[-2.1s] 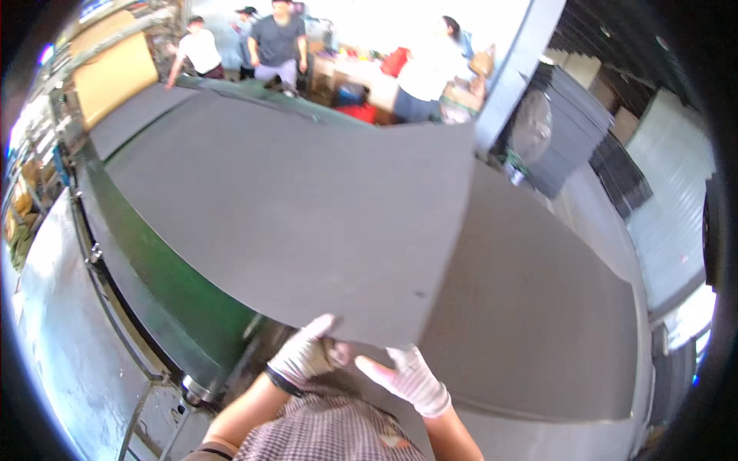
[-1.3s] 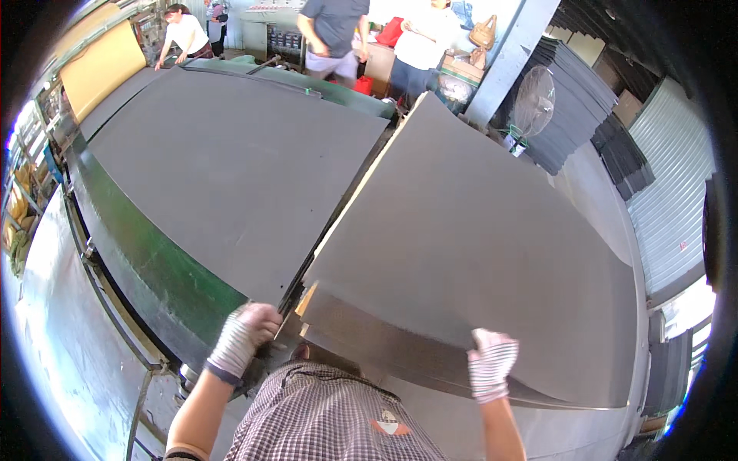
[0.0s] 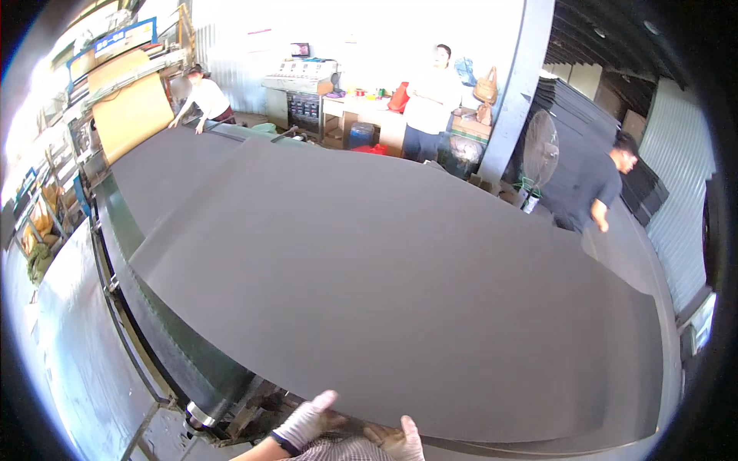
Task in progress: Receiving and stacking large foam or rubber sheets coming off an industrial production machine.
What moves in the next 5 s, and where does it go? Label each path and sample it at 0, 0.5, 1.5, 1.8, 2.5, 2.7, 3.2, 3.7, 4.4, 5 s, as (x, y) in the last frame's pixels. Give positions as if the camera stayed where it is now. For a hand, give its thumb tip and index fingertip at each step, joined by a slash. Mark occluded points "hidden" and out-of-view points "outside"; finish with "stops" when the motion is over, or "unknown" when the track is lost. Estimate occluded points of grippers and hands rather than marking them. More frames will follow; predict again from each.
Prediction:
large dark gray foam sheet: (386, 288) (342, 289) (308, 275) (277, 242) (175, 178) stops
large dark gray foam sheet: hidden hidden (540, 348) (540, 348) (488, 278) (439, 292) (385, 289) (399, 306) (429, 333) (323, 279)
left hand: (332, 394)/(341, 390) (284, 350)/(299, 349) (309, 373)/(332, 374) (271, 353)/(282, 352) (367, 424)/(382, 405) (418, 406)/(430, 397) (211, 280)/(221, 279) (333, 382)/(339, 380) (297, 369)/(307, 366) (330, 392)/(340, 389)
right hand: (405, 417)/(385, 410) (577, 435)/(571, 424) (337, 409)/(343, 398) (396, 428)/(421, 400) (531, 409)/(543, 396) (460, 431)/(471, 419) outside (451, 426)/(434, 416) (597, 451)/(592, 438) (531, 445)/(537, 428)

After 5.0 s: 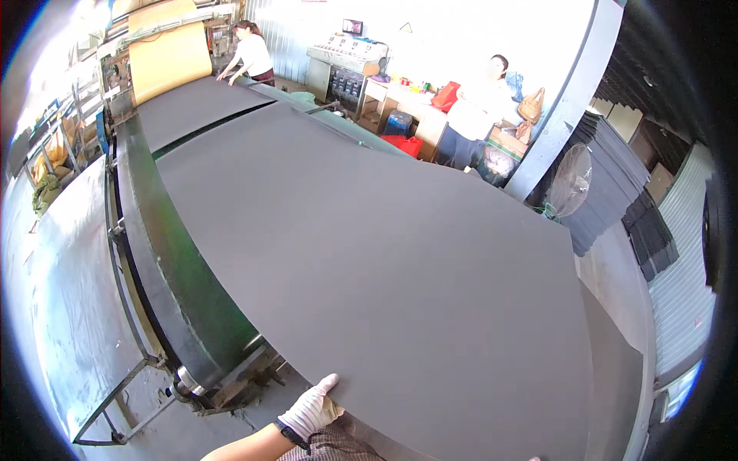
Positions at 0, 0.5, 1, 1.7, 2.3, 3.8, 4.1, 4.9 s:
large dark gray foam sheet: (375, 271) (330, 253) (223, 117) (223, 117) (223, 117) (223, 117) (223, 117) hidden
large dark gray foam sheet: (615, 380) (615, 380) (490, 376) (562, 386) (543, 390) (544, 360) (479, 327) (280, 151)
large dark gray foam sheet: hidden hidden hidden hidden hidden (637, 395) (637, 395) (512, 361)
left hand: (341, 382)/(351, 381) (308, 343)/(311, 354) (273, 386)/(272, 377) (469, 396)/(475, 387) (411, 422)/(415, 416) (430, 417)/(434, 410) (367, 375)/(374, 373) (281, 381)/(290, 382)
right hand: outside/(533, 451) (431, 444)/(456, 417) (512, 444)/(517, 435) outside (477, 451)/(458, 450) (485, 455)/(490, 433) (445, 450)/(456, 432) outside/(514, 453)

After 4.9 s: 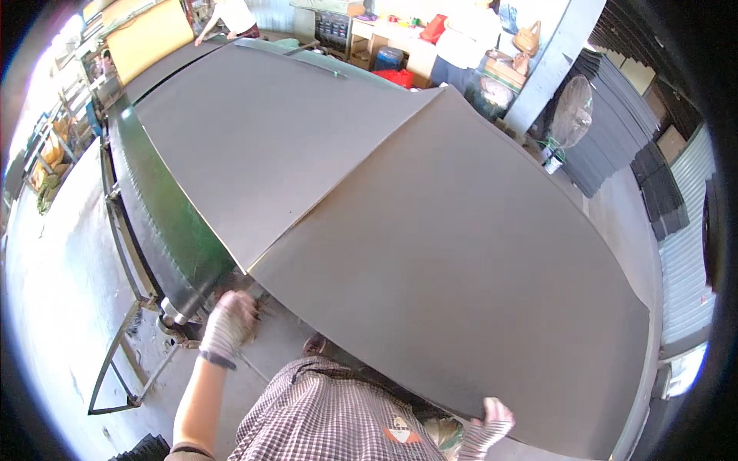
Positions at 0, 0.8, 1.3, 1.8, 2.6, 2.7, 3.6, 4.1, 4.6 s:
large dark gray foam sheet: (461, 265) (491, 256) (400, 226) (380, 204) (339, 178) (311, 177) (279, 152) (168, 59) (168, 59)
large dark gray foam sheet: hidden hidden hidden hidden (625, 318) (625, 318) (625, 318) (448, 251) (450, 221)
left hand: (238, 295)/(250, 297) (406, 314)/(415, 309) (172, 244)/(192, 237) (341, 331)/(347, 330) (329, 315)/(343, 316) (363, 350)/(378, 353) (253, 244)/(257, 250) (264, 307)/(272, 309) (422, 307)/(433, 301)
right hand: (476, 412)/(490, 401) outside/(520, 449) (539, 419)/(530, 407) (428, 383)/(408, 373) (518, 408)/(508, 385) (486, 398)/(481, 378) (432, 406)/(455, 380) (508, 401)/(518, 388) (490, 431)/(498, 421)

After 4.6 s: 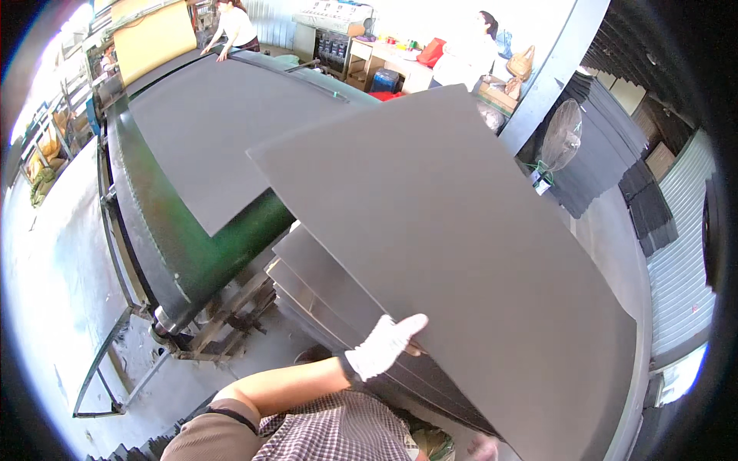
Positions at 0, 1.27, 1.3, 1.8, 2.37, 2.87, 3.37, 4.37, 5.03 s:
large dark gray foam sheet: (455, 242) (393, 233) (386, 226) (376, 213) (296, 190) (294, 198) (178, 73) stops
large dark gray foam sheet: hidden hidden hidden (616, 337) (616, 337) (616, 337) (616, 337) (467, 263) (467, 290)
left hand: (419, 322)/(428, 317) (319, 323)/(327, 317) (308, 314)/(317, 309) (320, 309)/(331, 308) (306, 322)/(311, 339) outside outside (345, 367)/(320, 301) (272, 269)/(259, 267)
right hand: (485, 439)/(492, 430) (509, 422)/(490, 405) (519, 429)/(501, 412) (482, 412)/(474, 397) (458, 371)/(463, 338) (322, 352)/(322, 335) (418, 391)/(437, 371) (471, 409)/(477, 400) (481, 450)/(482, 448)

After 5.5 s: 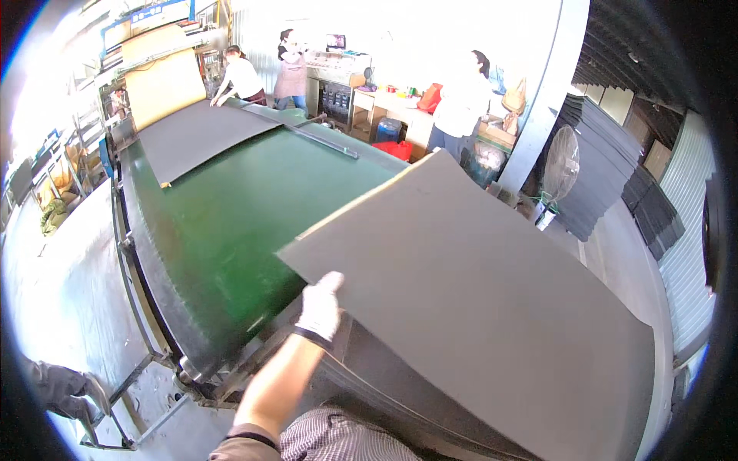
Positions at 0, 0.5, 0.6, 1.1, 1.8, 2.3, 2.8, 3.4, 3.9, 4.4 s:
large dark gray foam sheet: (473, 300) (374, 243) (354, 222) (321, 181) (297, 183) (190, 134) stops
large dark gray foam sheet: hidden hidden hidden (584, 322) (584, 322) (508, 281) (492, 305) (414, 284) (404, 276) (375, 246)
left hand: (337, 276)/(343, 273) (291, 329)/(295, 331) (337, 347)/(344, 348) (214, 258)/(226, 261) (211, 252)/(215, 253) (326, 386)/(331, 382) (393, 327)/(392, 322) (327, 374)/(344, 374) (319, 349)/(325, 344) (390, 372)/(399, 363)
right hand: outside (408, 404)/(416, 399) (365, 380)/(373, 367) (440, 385)/(419, 377) (409, 434)/(432, 400) (534, 391)/(546, 384) outside (418, 422)/(414, 410) (578, 446)/(570, 432) (427, 408)/(436, 395)

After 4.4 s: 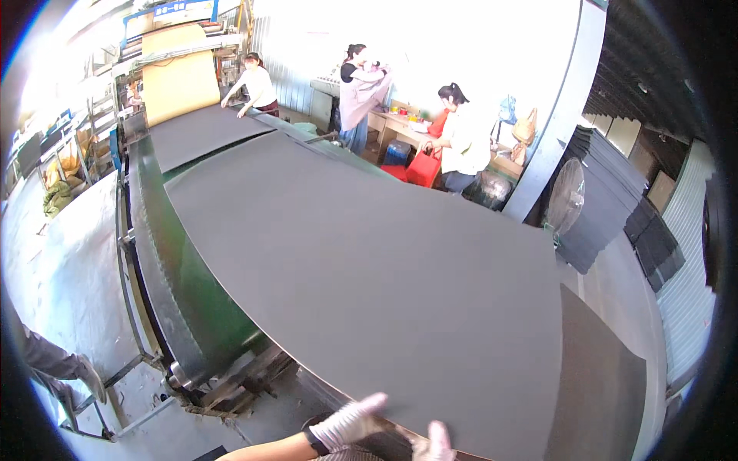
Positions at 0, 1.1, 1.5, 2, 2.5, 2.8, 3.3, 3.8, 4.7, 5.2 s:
large dark gray foam sheet: (381, 277) (209, 143) (209, 143) (209, 143) (209, 143) (209, 143) (209, 143) (209, 143) (209, 143) hidden
large dark gray foam sheet: (600, 380) (454, 350) (472, 337) (436, 324) (397, 315) (407, 313) (401, 294) (373, 284) (307, 242) (263, 210)
large dark gray foam sheet: hidden hidden hidden hidden hidden hidden hidden (599, 375) (479, 355) (479, 327)
left hand: (383, 397)/(392, 388) (306, 377)/(308, 372) (449, 421)/(449, 420) (271, 314)/(280, 314) (327, 396)/(335, 395) (364, 403)/(364, 402) (327, 368)/(331, 363) (327, 360)/(337, 357) (251, 358)/(257, 361) (442, 437)/(446, 423)
right hand: (417, 434)/(427, 421) (460, 444)/(464, 430) outside/(468, 460) outside (434, 439)/(423, 436) (505, 442)/(493, 435) (559, 456)/(551, 445) (460, 438)/(450, 429) (433, 456)/(448, 440) (501, 457)/(511, 450)

